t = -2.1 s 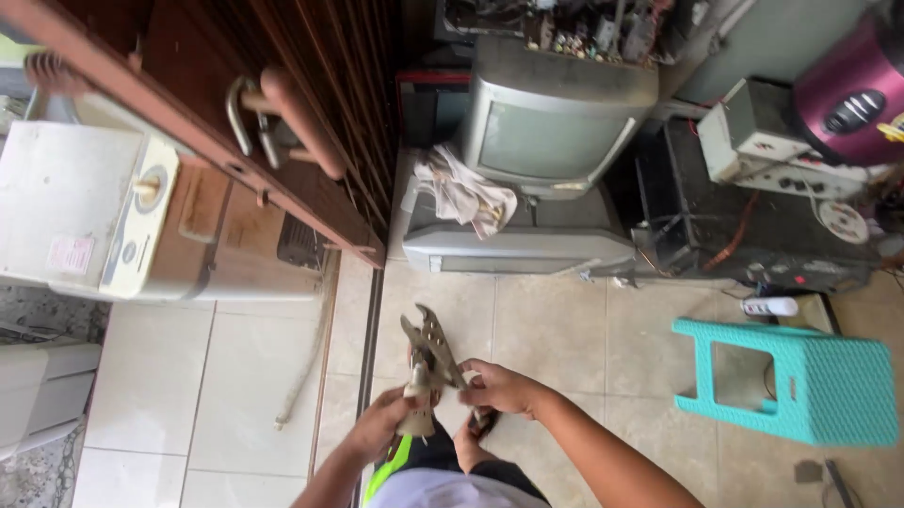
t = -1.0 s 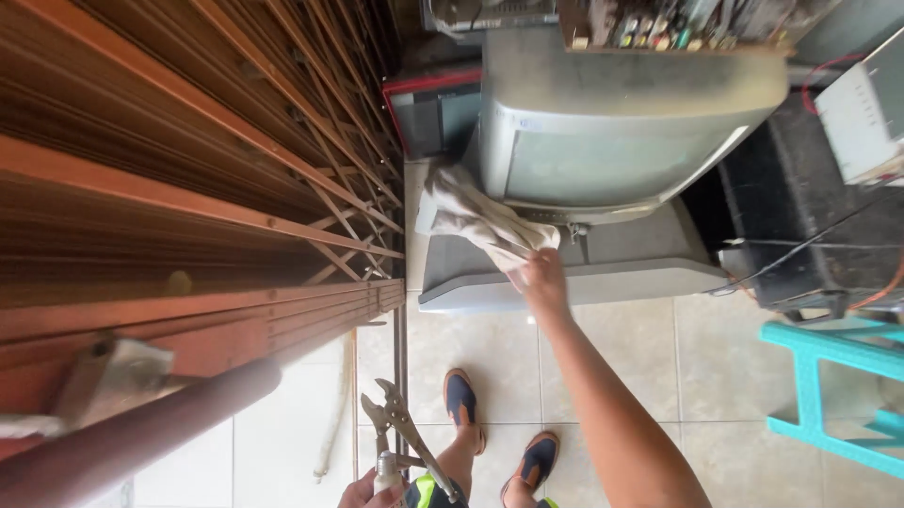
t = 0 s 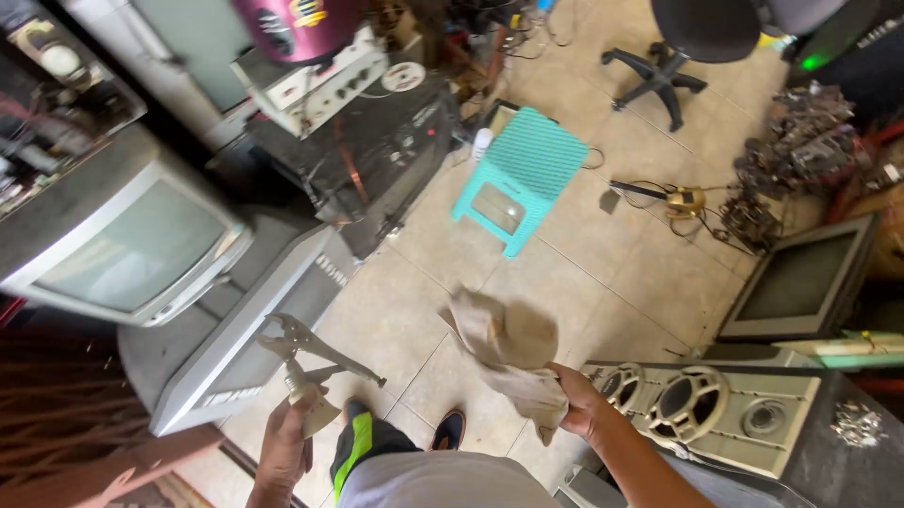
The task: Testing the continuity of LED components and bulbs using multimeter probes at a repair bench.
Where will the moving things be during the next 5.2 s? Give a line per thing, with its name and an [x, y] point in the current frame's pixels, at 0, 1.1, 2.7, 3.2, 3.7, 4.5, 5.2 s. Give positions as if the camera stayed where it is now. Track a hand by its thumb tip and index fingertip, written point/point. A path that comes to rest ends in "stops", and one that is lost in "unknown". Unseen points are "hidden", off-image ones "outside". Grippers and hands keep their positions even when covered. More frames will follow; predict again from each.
metal locking pliers: [311, 353] [449, 219] [572, 16] outside outside outside outside
small white light bulb: [309, 402] [447, 246] [589, 36] [631, 13] outside outside outside
beige cloth rag: [508, 353] [635, 156] outside outside outside outside outside
teal plastic stool: [520, 172] [520, 172] outside outside outside stops
left hand: [314, 398]/[330, 392] [457, 225]/[459, 228] [601, 8]/[599, 26] unknown
right hand: [535, 365]/[519, 376] [590, 174]/[596, 191] outside outside/[601, 5] outside outside outside

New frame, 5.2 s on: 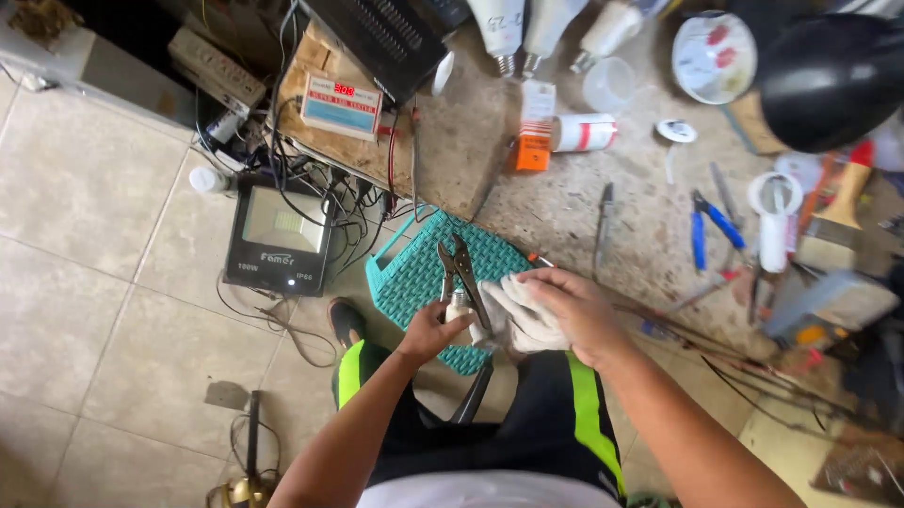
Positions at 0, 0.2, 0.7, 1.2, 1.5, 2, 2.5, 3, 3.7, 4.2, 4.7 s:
metal locking pliers: [463, 278] [462, 269] [458, 270] [452, 279] [452, 279] [452, 279] [462, 278] [495, 325] [491, 365] [451, 390] [402, 387]
small white light bulb: [458, 313] [461, 300] [453, 295] [403, 306] stops
beige cloth rag: [525, 313] [516, 305] [522, 334] [524, 334] [547, 351] [544, 374] [543, 371] [547, 387] [519, 421] [539, 442] [485, 326]
left hand: [475, 320]/[463, 319] [480, 305]/[467, 308] [469, 313]/[448, 299] [426, 318]/[400, 299] [424, 317]/[402, 294] [448, 319]/[427, 309] [458, 313]/[445, 309] [472, 370]/[463, 362] [473, 416]/[461, 406] [451, 439]/[436, 424] [422, 434]/[405, 423]
right hand: [528, 288]/[522, 276] [515, 278]/[508, 266] [562, 339]/[555, 308] [541, 352]/[559, 322] [593, 356]/[591, 346] [648, 387]/[632, 360] [623, 365]/[606, 349] [590, 369]/[572, 363] [528, 401]/[517, 409] [567, 415]/[538, 388] [495, 338]/[494, 325]

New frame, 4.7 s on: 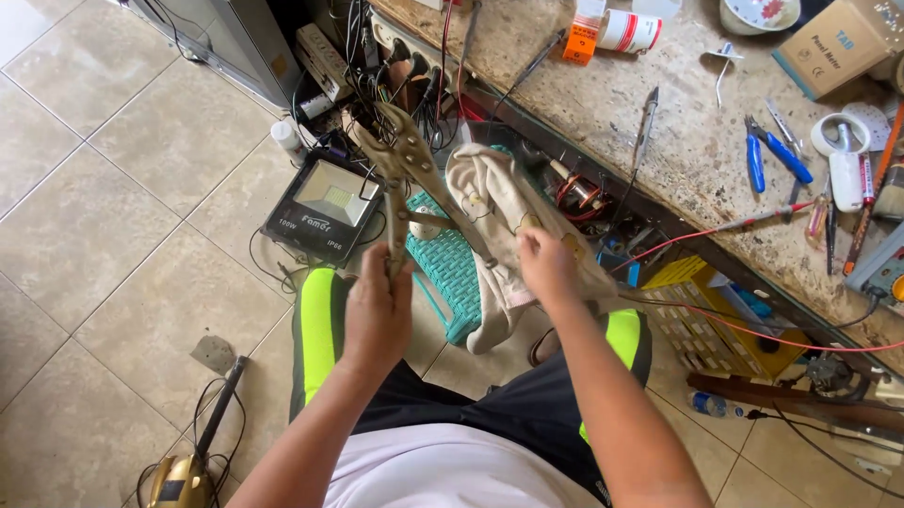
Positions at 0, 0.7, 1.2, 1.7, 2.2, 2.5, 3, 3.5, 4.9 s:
metal locking pliers: [410, 181] [477, 194] [507, 203] [504, 194] [499, 191] [484, 185] [476, 187] [469, 186] [499, 184]
beige cloth rag: [508, 233] [521, 247] [516, 253] [517, 247] [523, 247] [528, 248] [529, 247] [523, 248] [519, 251]
left hand: [415, 269]/[400, 254] [471, 257]/[456, 243] [491, 263]/[482, 247] [485, 262]/[476, 243] [470, 251]/[464, 235] [471, 251]/[459, 235] [464, 251]/[452, 234] [458, 255]/[447, 243] [474, 248]/[461, 235]
right hand: [517, 245]/[518, 239] [547, 253]/[535, 250] [521, 276]/[518, 276] [519, 272]/[512, 270] [515, 270]/[504, 273] [512, 261]/[499, 264] [505, 265]/[491, 266] [511, 261]/[501, 261] [515, 265]/[508, 250]

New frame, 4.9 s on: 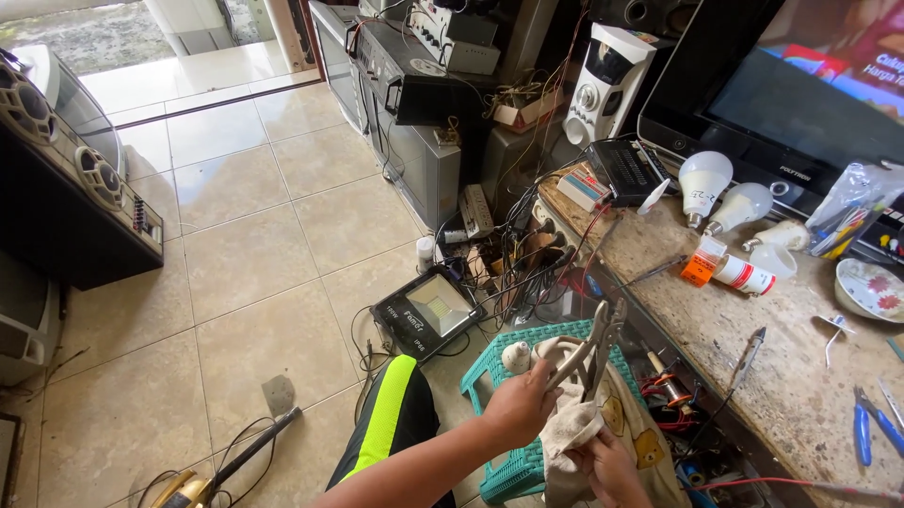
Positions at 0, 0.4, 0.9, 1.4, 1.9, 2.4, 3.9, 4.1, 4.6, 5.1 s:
metal locking pliers: [593, 350] [582, 348] [589, 349] [566, 324] [580, 322] [589, 341] [611, 410] [586, 419] [622, 409] [630, 406]
left hand: [558, 392]/[550, 377] [561, 388]/[548, 392] [566, 390]/[553, 393] [544, 368]/[538, 363] [549, 374]/[555, 374] [561, 393]/[560, 388] [594, 430]/[559, 412] [550, 430]/[540, 430] [585, 387]/[583, 386] [602, 377]/[601, 381]
right hand: [583, 433]/[579, 416] [576, 435]/[578, 426] [578, 433]/[581, 421] [598, 434]/[602, 428] [624, 414]/[584, 405] [581, 429]/[594, 427] [579, 479]/[585, 496] [581, 481]/[587, 499] [673, 455]/[645, 473] [628, 401]/[627, 401]

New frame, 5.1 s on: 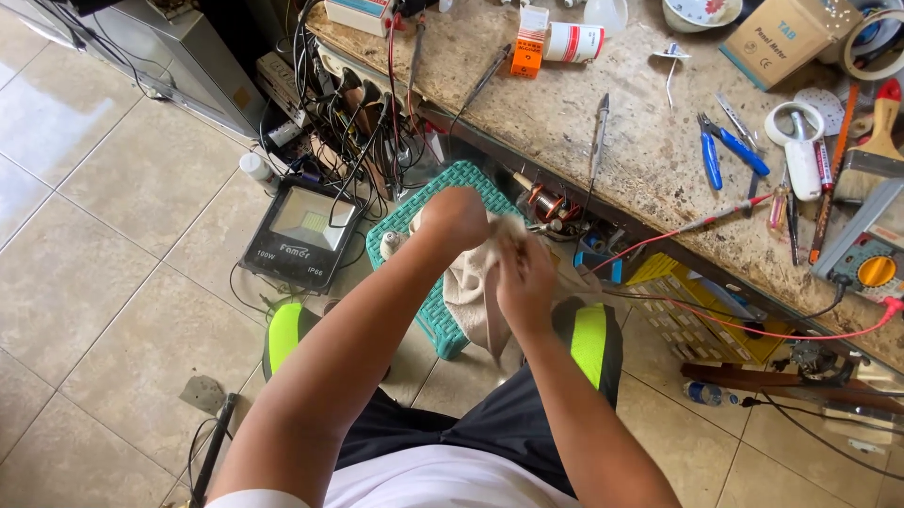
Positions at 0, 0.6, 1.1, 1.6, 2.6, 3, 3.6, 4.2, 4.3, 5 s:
metal locking pliers: [511, 239] [516, 233] [496, 231] [502, 236] [534, 284] [502, 286] [509, 286] stops
beige cloth rag: [487, 289] [487, 275] [476, 259] [461, 254] [489, 254] [496, 256] stops
left hand: [475, 226]/[478, 228] [457, 233]/[457, 237] [494, 217]/[481, 206] [495, 226]/[477, 236] [527, 260]/[530, 253] [514, 265]/[516, 264] [524, 273]/[517, 264] stops
right hand: [502, 244]/[502, 242] [538, 223]/[545, 232] [533, 224]/[543, 235] [532, 230]/[542, 239] [569, 299]/[549, 323] [539, 313]/[547, 305] [559, 292]/[542, 308] [546, 304]/[559, 291] [558, 295]/[546, 309] [543, 314]/[556, 300]

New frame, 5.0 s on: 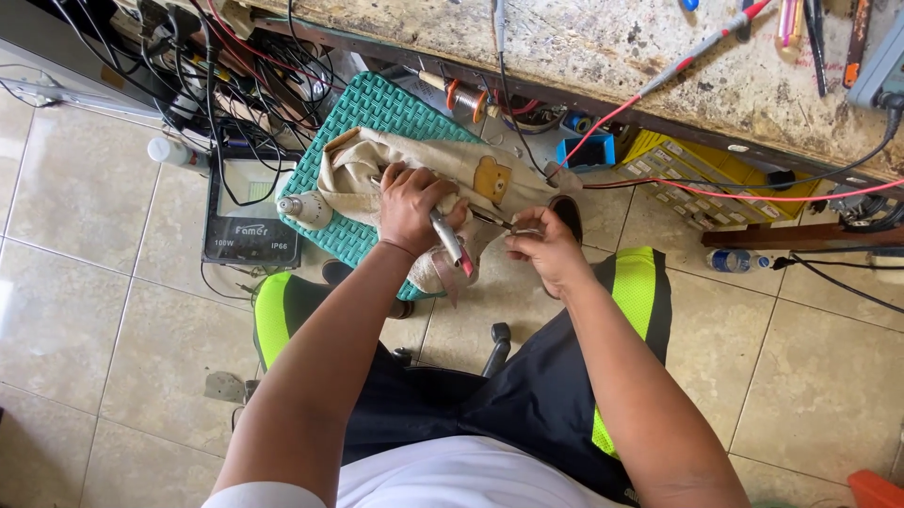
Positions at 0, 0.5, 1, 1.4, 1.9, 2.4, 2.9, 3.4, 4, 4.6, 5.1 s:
metal locking pliers: [455, 220] [452, 219] [453, 218] [453, 218] [452, 220] [453, 220] [454, 219] [454, 221] [423, 219] [342, 172] [378, 238]
beige cloth rag: [424, 195] [424, 191] [425, 190] [425, 189] [423, 192] [423, 191] [424, 190] [423, 191] [407, 199] [418, 210] [354, 225]
left hand: [463, 198]/[451, 193] [462, 197]/[452, 193] [463, 199]/[452, 193] [463, 199]/[452, 193] [463, 198]/[453, 193] [462, 199]/[451, 193] [463, 199]/[452, 193] [470, 205]/[454, 190] [410, 250]/[425, 248] [351, 242]/[347, 232] [353, 293]/[372, 280]
right hand: [503, 240]/[517, 217] [521, 210]/[514, 232] [507, 243]/[524, 207] [522, 218]/[516, 221] [514, 234]/[530, 200] [517, 235]/[539, 199] [522, 222]/[525, 217] [514, 242]/[527, 216] [477, 234]/[479, 224] [455, 207]/[455, 194] [441, 235]/[379, 250]

